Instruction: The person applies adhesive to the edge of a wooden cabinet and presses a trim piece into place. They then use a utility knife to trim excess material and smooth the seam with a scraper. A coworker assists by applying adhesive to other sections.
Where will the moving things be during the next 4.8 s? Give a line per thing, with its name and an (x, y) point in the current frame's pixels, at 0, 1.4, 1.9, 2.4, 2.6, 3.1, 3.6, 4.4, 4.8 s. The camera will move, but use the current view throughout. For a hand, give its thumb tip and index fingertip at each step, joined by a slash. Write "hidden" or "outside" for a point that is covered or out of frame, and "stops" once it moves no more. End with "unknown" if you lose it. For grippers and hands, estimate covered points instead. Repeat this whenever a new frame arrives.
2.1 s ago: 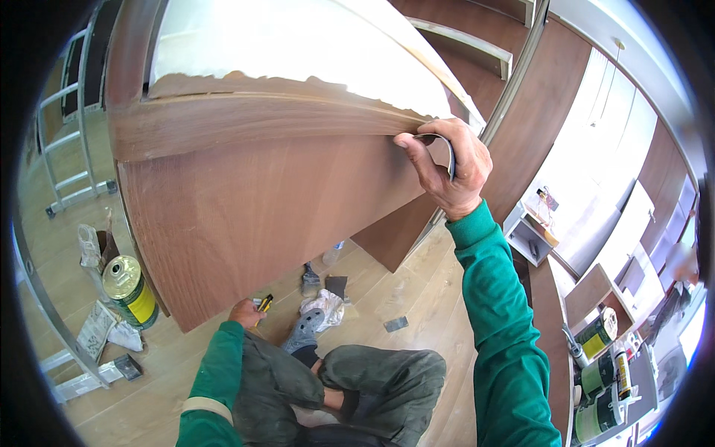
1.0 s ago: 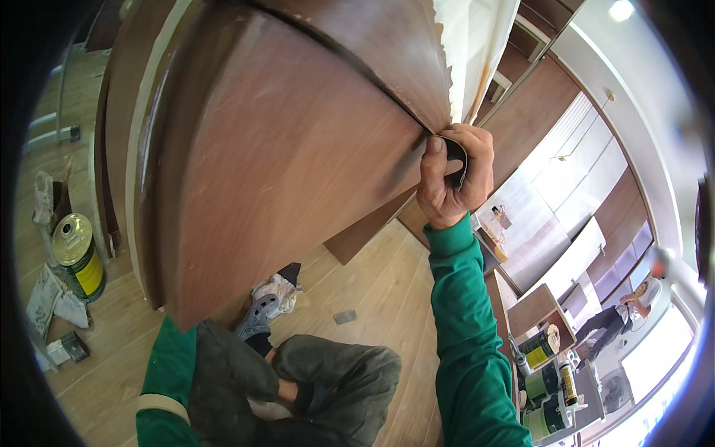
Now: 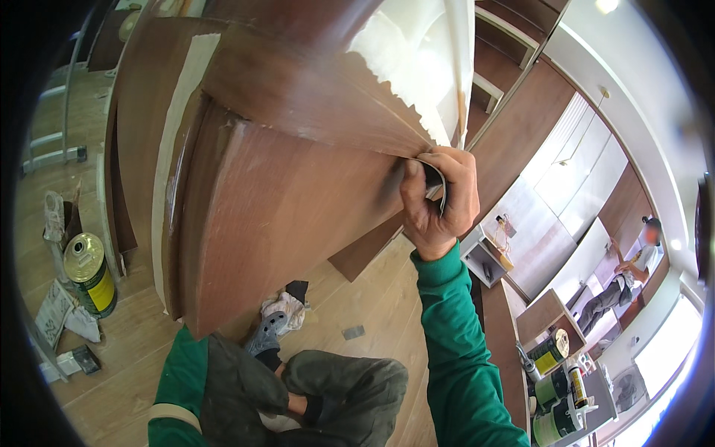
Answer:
dark folded sandpaper: (435, 180) (441, 244) (338, 320) (301, 310) (321, 374) hidden (304, 110) (344, 127) (351, 133)
left hand: (227, 311)/(219, 312) (214, 301)/(206, 299) (340, 340)/(327, 312) (309, 297)/(305, 286) (329, 344)/(306, 334) (192, 346)/(76, 166) (278, 100)/(340, 80) (310, 106)/(358, 103) (315, 109)/(368, 109)
right hand: (402, 158)/(426, 152) (406, 226)/(421, 219) (357, 311)/(327, 302) (363, 283)/(323, 272) (307, 269)/(289, 275) (309, 301)/(301, 302) (301, 308)/(294, 310) stops

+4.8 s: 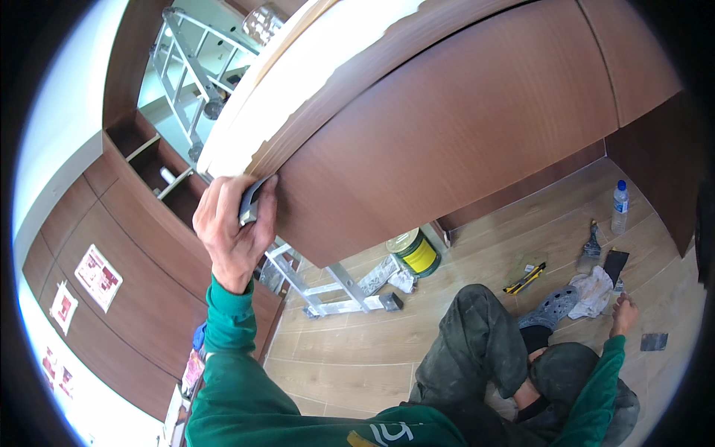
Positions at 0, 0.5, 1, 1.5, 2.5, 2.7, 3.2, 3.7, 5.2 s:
dark folded sandpaper: (251, 199) (272, 176) (290, 154) (237, 198) (233, 212) (243, 202) (235, 217) (295, 310) (525, 301)
left hand: (267, 182)/(256, 181) (289, 163)/(276, 159) (311, 142)/(294, 138) (264, 180)/(230, 176) (255, 189)/(232, 190) (267, 174)/(238, 173) (269, 183)/(235, 181) (325, 288)/(300, 281) (530, 306)/(531, 304)
right hand: (625, 295)/(621, 295) (622, 297)/(620, 296) (619, 294)/(616, 296) (618, 295)/(616, 294) (618, 298)/(615, 296) (619, 298)/(616, 296) (620, 297)/(617, 298) (625, 287)/(624, 286) (316, 118)/(300, 111)

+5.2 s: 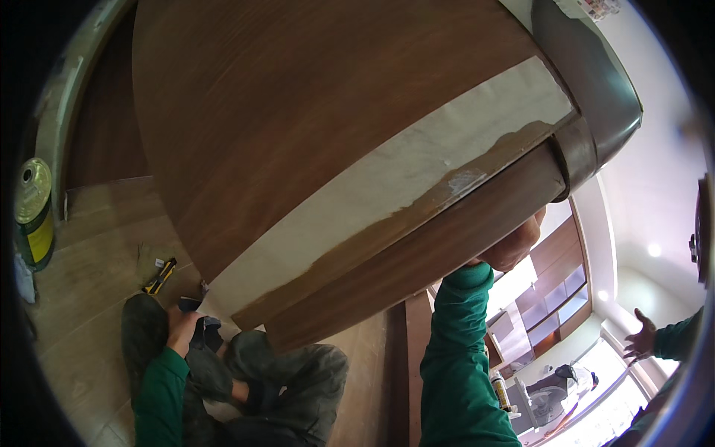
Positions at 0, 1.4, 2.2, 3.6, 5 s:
dark folded sandpaper: (191, 303) (141, 328) (202, 314) (468, 285) (463, 259)
yellow and black utility knife: (160, 276) (160, 276) (194, 297) (518, 285) (531, 249)
left hand: (202, 307)/(196, 305) (156, 301)/(150, 309) (215, 324)/(199, 309) (472, 292)/(475, 184) (468, 263)/(470, 218)

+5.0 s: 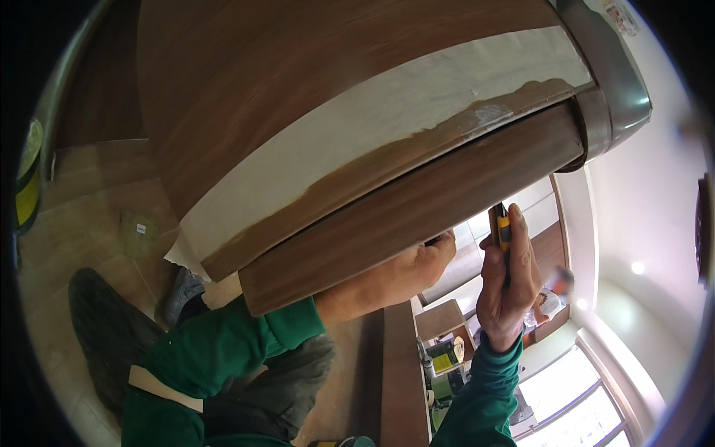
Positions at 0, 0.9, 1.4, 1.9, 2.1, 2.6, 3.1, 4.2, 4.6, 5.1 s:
dark folded sandpaper: (438, 238) (472, 228) (473, 232) (472, 230) (472, 230) (462, 221) (461, 229) (442, 217) (448, 224) (436, 209)
yellow and black utility knife: (503, 231) (523, 230) (511, 235) (518, 229) (517, 229) (503, 229) (490, 222) (474, 220) (479, 218) (458, 216)
left hand: (443, 242)/(447, 199) (516, 236)/(500, 209) (518, 224)/(494, 218) (521, 218)/(487, 220) (521, 215)/(485, 224) (514, 210)/(483, 221) (500, 199)/(487, 206) (472, 195)/(465, 204) (476, 194)/(473, 201) (462, 199)/(450, 204)
right hand: (492, 243)/(514, 204) (516, 244)/(536, 200) (506, 242)/(518, 202) (510, 242)/(530, 199) (510, 239)/(530, 198) (499, 240)/(517, 200) (486, 228)/(503, 188) (470, 233)/(483, 199) (476, 231)/(489, 196) (457, 233)/(465, 199)

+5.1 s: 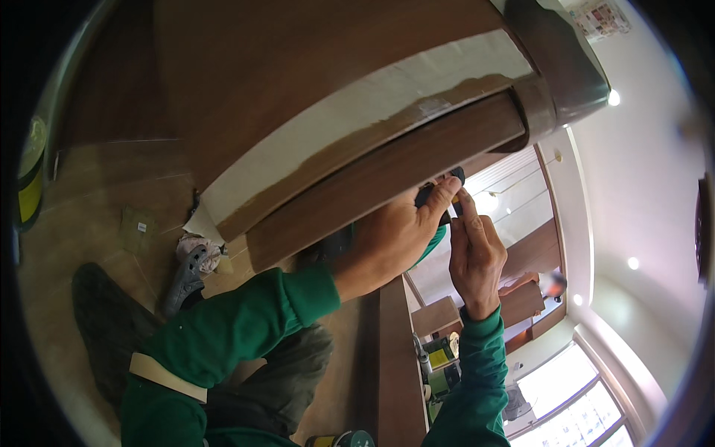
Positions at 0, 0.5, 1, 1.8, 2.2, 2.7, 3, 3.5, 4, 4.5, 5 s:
dark folded sandpaper: (436, 197) (456, 229) (405, 223) (431, 214) (434, 215) (433, 219) (437, 223) (439, 227) (434, 221) (439, 234) (454, 244)
yellow and black utility knife: (457, 205) (475, 247) (453, 223) (464, 185) (460, 188) (464, 189) (468, 191) (473, 193) (467, 190) (477, 198) (493, 200)
left hand: (462, 186)/(450, 192) (487, 238)/(437, 156) (439, 228)/(423, 175) (460, 226)/(430, 163) (460, 229)/(427, 167) (459, 228)/(430, 155) (461, 233)/(437, 158) (465, 237)/(445, 153) (463, 232)/(438, 153) (467, 239)/(450, 153) (478, 252)/(477, 155)
right hand: (455, 224)/(463, 189) (461, 250)/(468, 238) (435, 225)/(464, 199) (468, 203)/(475, 171) (459, 208)/(471, 174) (466, 205)/(476, 173) (469, 209)/(482, 178) (472, 209)/(485, 179) (467, 210)/(478, 179) (476, 215)/(491, 184) (488, 219)/(510, 190)

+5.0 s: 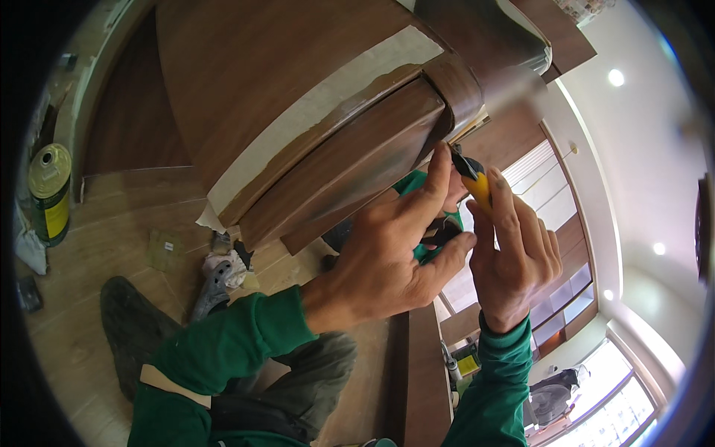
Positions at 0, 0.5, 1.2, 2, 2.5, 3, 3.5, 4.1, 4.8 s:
dark folded sandpaper: (440, 232) (345, 276) (347, 271) (237, 327) (198, 334) (491, 219) (486, 173) (493, 184) (471, 264)
yellow and black utility knife: (477, 187) (443, 279) (374, 301) (279, 302) (239, 275) stops
left hand: (467, 239)/(449, 145) (378, 265)/(372, 274) (364, 275)/(367, 273) (245, 296)/(240, 309) (203, 325)/(203, 321) (436, 155)/(510, 171) (428, 101)/(496, 140) (430, 114)/(501, 149) (392, 240)/(452, 188)
right hand: (482, 209)/(493, 174) (423, 286)/(450, 261) (364, 310)/(377, 288) (277, 285)/(268, 289) (247, 280)/(251, 273) (249, 279)/(248, 276) (246, 280)/(244, 278) (250, 283)/(253, 280) (242, 283)/(250, 284)

